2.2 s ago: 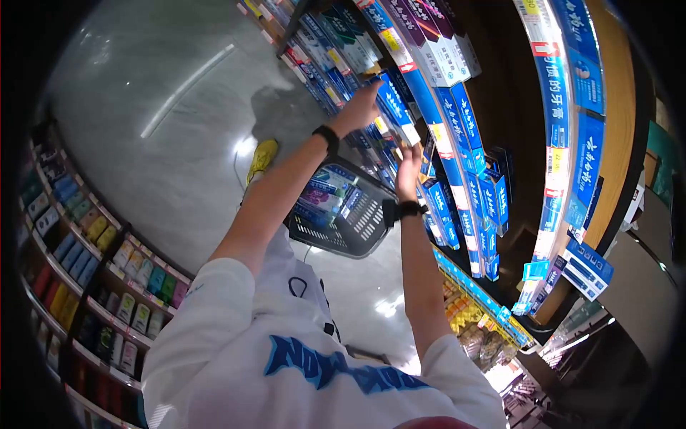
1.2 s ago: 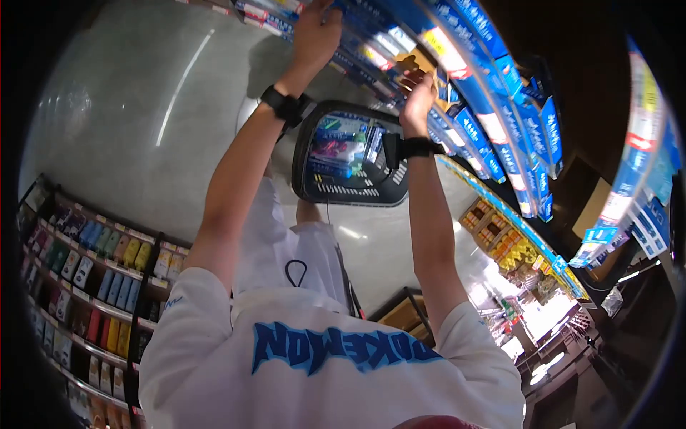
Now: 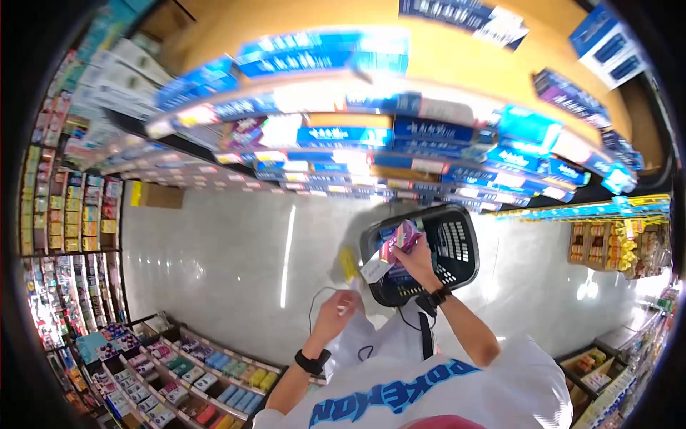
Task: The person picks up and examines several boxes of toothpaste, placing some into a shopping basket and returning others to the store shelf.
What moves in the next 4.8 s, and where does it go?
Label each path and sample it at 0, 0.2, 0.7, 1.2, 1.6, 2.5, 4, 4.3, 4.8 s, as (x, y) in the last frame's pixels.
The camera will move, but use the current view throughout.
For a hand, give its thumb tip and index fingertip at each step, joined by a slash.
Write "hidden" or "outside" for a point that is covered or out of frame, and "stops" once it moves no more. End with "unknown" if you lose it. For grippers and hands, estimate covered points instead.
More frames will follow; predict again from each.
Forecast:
purple and white toothpaste box: (390, 251) (395, 253) (457, 268) (461, 298) (370, 294) (263, 130) (254, 128) stops
left hand: (354, 312)/(353, 298) (346, 364)/(343, 355) (362, 368)/(350, 362) (359, 388)/(356, 382) (272, 343)/(270, 346) (193, 232)/(201, 220) (263, 274)/(269, 267) (310, 288)/(315, 285) (360, 304)/(363, 303)
right hand: (395, 248)/(409, 234) (418, 251)/(427, 226) (494, 260)/(494, 228) (498, 285)/(499, 239) (402, 253)/(395, 247) (279, 89)/(277, 75) (415, 338)/(422, 328) (430, 327)/(434, 320) (419, 277)/(422, 270)

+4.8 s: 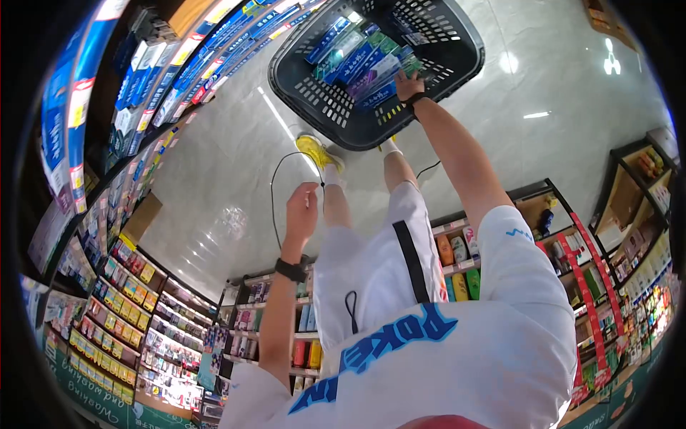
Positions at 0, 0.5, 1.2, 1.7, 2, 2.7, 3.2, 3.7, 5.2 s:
blue toothpaste box: (382, 95) (380, 98) (254, 428) outside outside hidden hidden hidden hidden
left hand: (312, 192)/(316, 186) (332, 202)/(335, 195) (211, 357)/(200, 331) (207, 351)/(205, 343) (176, 336)/(181, 328) unknown
right hand: (397, 86)/(396, 74) (403, 92)/(400, 79) (338, 376)/(331, 341) (272, 406)/(251, 397) (215, 402)/(180, 400) unknown

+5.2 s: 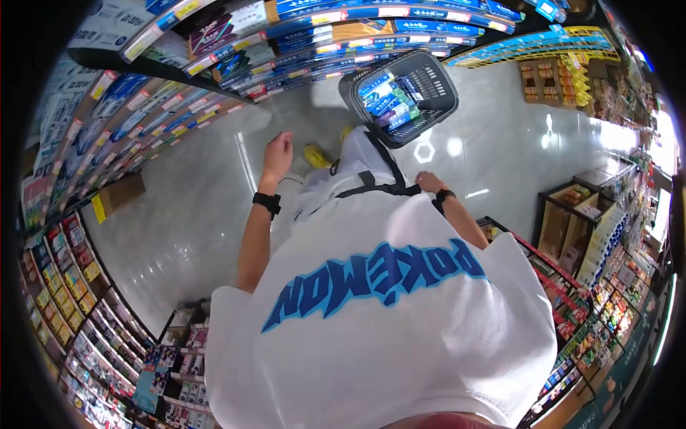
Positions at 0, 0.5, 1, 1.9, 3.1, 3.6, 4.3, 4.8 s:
blue and green toothpaste box: hidden hidden (404, 118) (397, 118) (404, 178) (404, 176) (413, 174) (413, 170)
left hand: (289, 140)/(290, 132) (356, 134)/(356, 132) (388, 122)/(387, 121) (386, 112)/(382, 115) (374, 194)/(359, 176) (367, 194)/(351, 171) (366, 185)/(359, 162) (364, 180)/(355, 160)
right hand: (417, 176)/(417, 177) (441, 146)/(440, 146) (417, 104)/(416, 104) (411, 119)/(410, 116) (442, 183)/(453, 162) (441, 179)/(452, 160) (444, 183)/(461, 161) (446, 181)/(461, 160)

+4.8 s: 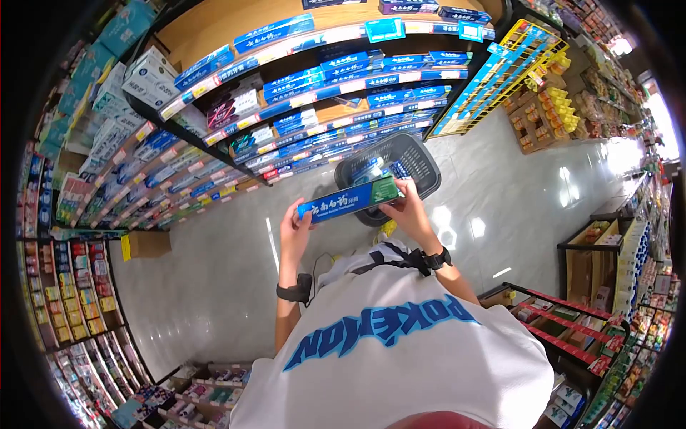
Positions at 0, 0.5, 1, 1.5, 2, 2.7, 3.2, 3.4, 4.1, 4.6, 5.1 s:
blue and green toothpaste box: (349, 201) (347, 201) (342, 205) (348, 202) (383, 187) (429, 167) (443, 56) (444, 54) hidden hidden hidden
purple and white toothpaste box: (388, 185) (388, 185) (388, 185) (388, 185) (388, 185) (388, 185) (388, 185) (388, 185) (388, 185) (388, 185) (381, 199)
left hand: (309, 212)/(304, 198) (308, 212)/(303, 199) (303, 217)/(298, 204) (305, 212)/(302, 201) (341, 193)/(337, 182) (388, 185)/(389, 157) (433, 71)/(423, 59) (431, 54)/(421, 46) (435, 81)/(426, 68) (372, 205)/(360, 196) (369, 206)/(358, 196)
right hand: (383, 207)/(392, 184) (381, 206)/(389, 183) (376, 208)/(384, 186) (380, 207)/(391, 182) (418, 195)/(432, 175) (467, 181)/(479, 163) (476, 125)/(478, 109) (478, 134)/(475, 122) (456, 186)/(453, 183) (404, 181)/(400, 179) (386, 192)/(382, 189)

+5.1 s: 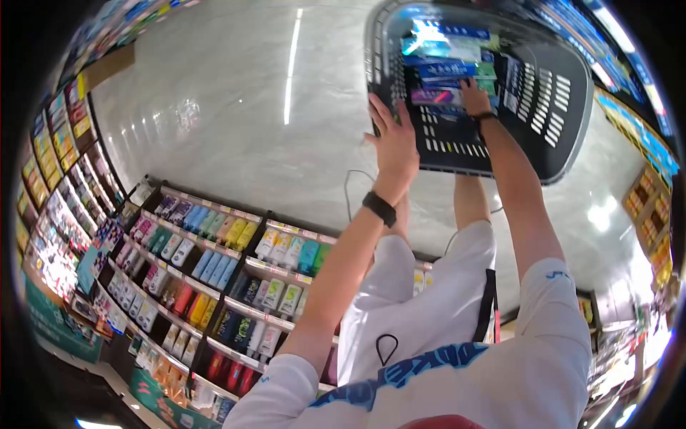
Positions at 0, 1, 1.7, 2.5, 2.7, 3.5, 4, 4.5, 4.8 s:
purple and white toothpaste box: (446, 97) outside hidden hidden hidden (108, 422) hidden hidden hidden
left hand: (404, 136)/(395, 98) outside unknown
right hand: (463, 91)/(458, 79) outside unknown

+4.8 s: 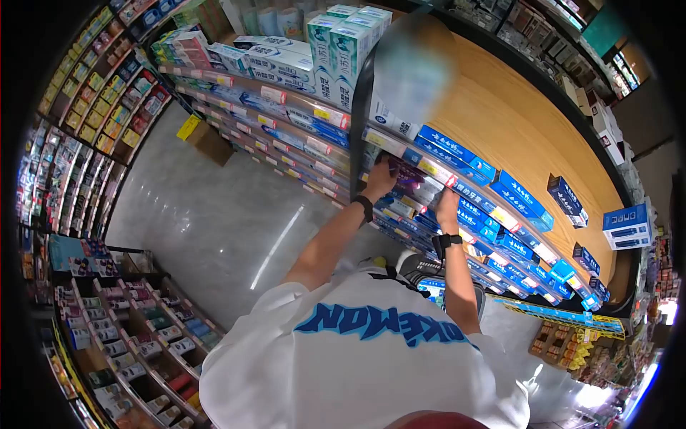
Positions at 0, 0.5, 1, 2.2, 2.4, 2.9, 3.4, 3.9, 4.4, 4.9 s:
blue and green toothpaste box: hidden hidden hidden hidden hidden (438, 320) (424, 317) (444, 319) (488, 354) (484, 357)
left hand: (396, 169)/(388, 155) (370, 198)/(371, 195) (359, 244)/(358, 245) (387, 328)/(384, 330) (397, 320)/(392, 321) (434, 314)/(430, 315) (437, 311)/(435, 310) (434, 317)/(433, 312) (466, 337)/(464, 339) (453, 342)/(451, 347)
right hand: (443, 198)/(444, 179) (428, 235)/(435, 215) (403, 337)/(401, 329) (418, 391)/(420, 387) (431, 377)/(432, 374) (442, 328)/(441, 326) (436, 318)/(436, 318) (441, 331)/(444, 329) (510, 364)/(503, 360) (514, 367)/(506, 363)

